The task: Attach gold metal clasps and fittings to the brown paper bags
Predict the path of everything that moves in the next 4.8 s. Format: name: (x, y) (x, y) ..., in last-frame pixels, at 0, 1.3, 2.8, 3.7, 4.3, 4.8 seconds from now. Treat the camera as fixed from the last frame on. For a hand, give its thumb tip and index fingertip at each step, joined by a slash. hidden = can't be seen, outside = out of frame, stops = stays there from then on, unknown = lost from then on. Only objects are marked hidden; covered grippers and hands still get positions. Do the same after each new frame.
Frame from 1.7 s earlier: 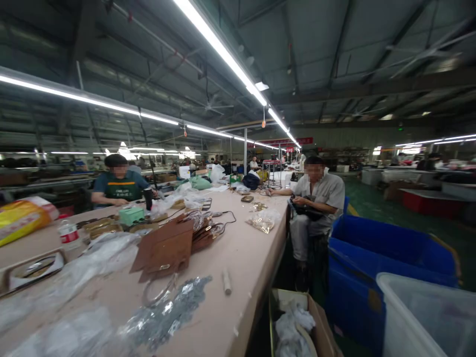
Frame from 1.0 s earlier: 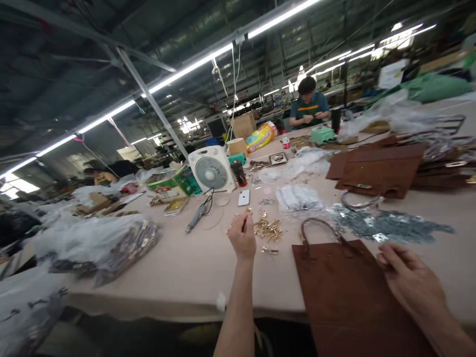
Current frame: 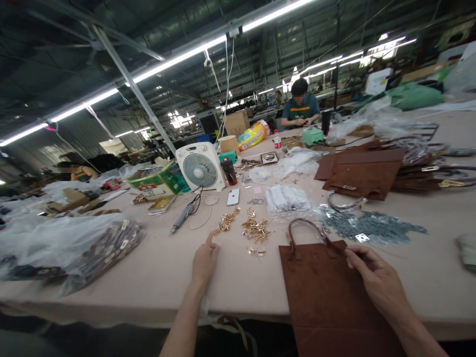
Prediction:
brown bag panel with handle and straps: (331, 300) (413, 290) (355, 280) (362, 281) (376, 281) (376, 281)
gold twist-lock clasp: hidden hidden (378, 252) (370, 249) (366, 247) (362, 247)
right hand: (348, 253)/(348, 253) (367, 245)/(361, 250) (386, 247)/(382, 242) (382, 246)/(378, 241) (374, 247)/(366, 241) (379, 244)/(363, 242)

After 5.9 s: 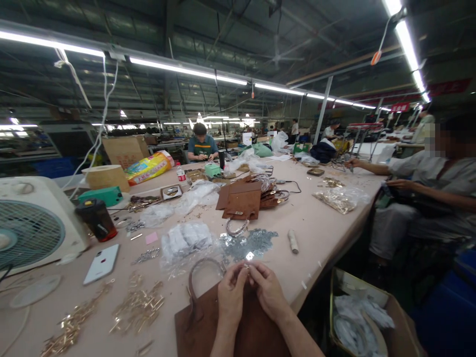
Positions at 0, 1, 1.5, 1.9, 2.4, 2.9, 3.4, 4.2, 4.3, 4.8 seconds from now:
brown bag panel with handle and straps: (229, 332) (229, 332) (229, 332) (229, 332) (229, 332) (229, 332) (229, 332) (229, 332) (229, 332) outside
gold twist-lock clasp: (247, 266) (247, 269) (248, 269) (248, 276) (248, 270) (248, 267) (249, 269) (250, 274) (252, 272) (238, 289)
left hand: (246, 269)/(244, 264) (251, 271)/(247, 266) (245, 269)/(247, 269) (245, 268)/(246, 273) (251, 273)/(248, 264) (249, 273)/(247, 263) (249, 272)/(249, 267) (254, 276)/(254, 271) (254, 278)/(253, 268) (184, 324)/(172, 315)
right hand: (252, 267)/(248, 265) (253, 264)/(251, 272) (253, 269)/(249, 264) (249, 270)/(245, 271) (253, 267)/(249, 264) (254, 268)/(250, 264) (253, 268)/(251, 264) (257, 272)/(256, 267) (259, 271)/(258, 265) (239, 287)/(237, 281)

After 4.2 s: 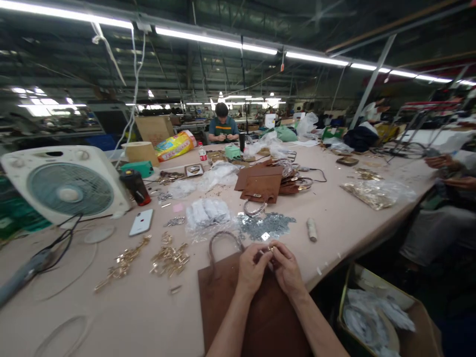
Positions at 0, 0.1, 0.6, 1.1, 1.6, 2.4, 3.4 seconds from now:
brown bag panel with handle and straps: (251, 312) (251, 312) (252, 329) (254, 313) (246, 297) (241, 295) (239, 297)
gold twist-lock clasp: (268, 250) (270, 249) (255, 260) (254, 255) (251, 248) (245, 250) (245, 250)
left hand: (272, 253)/(272, 248) (272, 254)/(271, 245) (208, 278)/(198, 269) (221, 263)/(229, 257) (215, 264)/(227, 255) (215, 264)/(229, 250) (217, 263)/(231, 251)
right hand: (275, 249)/(274, 245) (277, 249)/(276, 243) (257, 259)/(255, 253) (254, 260)/(250, 253) (252, 252)/(249, 243) (249, 256)/(243, 245) (249, 255)/(243, 246)

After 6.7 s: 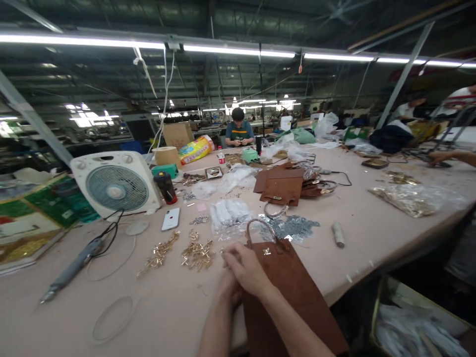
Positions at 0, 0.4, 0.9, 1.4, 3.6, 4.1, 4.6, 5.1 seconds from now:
brown bag panel with handle and straps: (286, 302) (292, 300) (292, 300) (294, 297) (290, 289) (296, 302) (288, 306) (280, 310)
gold strap loop fitting: (222, 252) (264, 258) (263, 259) (263, 252) (260, 254) (256, 261) (251, 262) (246, 264)
gold strap loop fitting: hidden hidden hidden hidden (204, 269) (231, 268) (259, 267) (288, 266)
left hand: (245, 246)/(249, 247) (262, 261)/(254, 245) (250, 252)/(250, 256) (250, 252)/(250, 244) (253, 265)/(252, 255) (253, 256)/(255, 253) unknown
right hand: (227, 255)/(227, 258) (267, 260)/(263, 251) (268, 258)/(267, 262) (265, 256)/(262, 251) (206, 275)/(207, 269) unknown

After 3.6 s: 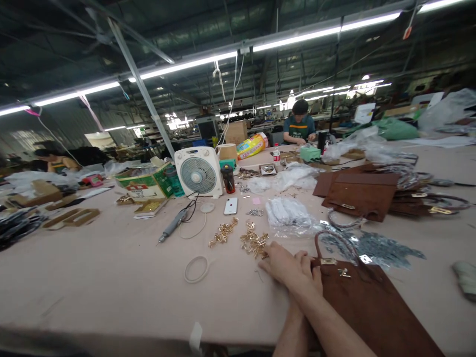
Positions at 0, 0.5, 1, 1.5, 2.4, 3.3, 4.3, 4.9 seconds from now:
brown bag panel with handle and straps: (368, 317) (381, 336) (368, 335) (356, 334) (362, 353) (360, 345) stops
gold twist-lock clasp: (344, 272) (350, 270) (344, 270) (337, 270) hidden (324, 274) hidden hidden
gold strap loop fitting: (326, 263) (322, 268) (316, 267) (310, 266) hidden (303, 283) (304, 282) hidden
gold strap loop fitting: (263, 256) (291, 265) (325, 275) (369, 289) (367, 296) hidden (366, 268) (365, 272)
left hand: (316, 271)/(313, 260) (319, 261)/(320, 259) unknown

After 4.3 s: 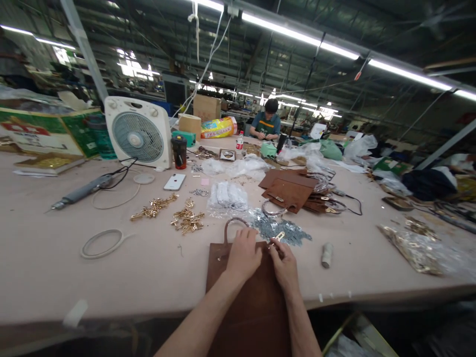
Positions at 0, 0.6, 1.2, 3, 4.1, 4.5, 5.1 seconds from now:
brown bag panel with handle and straps: (247, 300) (246, 302) (244, 302) (242, 297) (265, 322) (280, 339) (256, 310)
gold strap loop fitting: (270, 247) (268, 249) hidden (261, 253) hidden hidden hidden
left hand: (259, 250)/(260, 240) (258, 251)/(251, 244) (255, 246)/(249, 243) (255, 238)/(251, 244) unknown
right hand: (273, 247)/(270, 240) (268, 250)/(264, 243) (267, 256)/(262, 249) (280, 257)/(293, 246) unknown

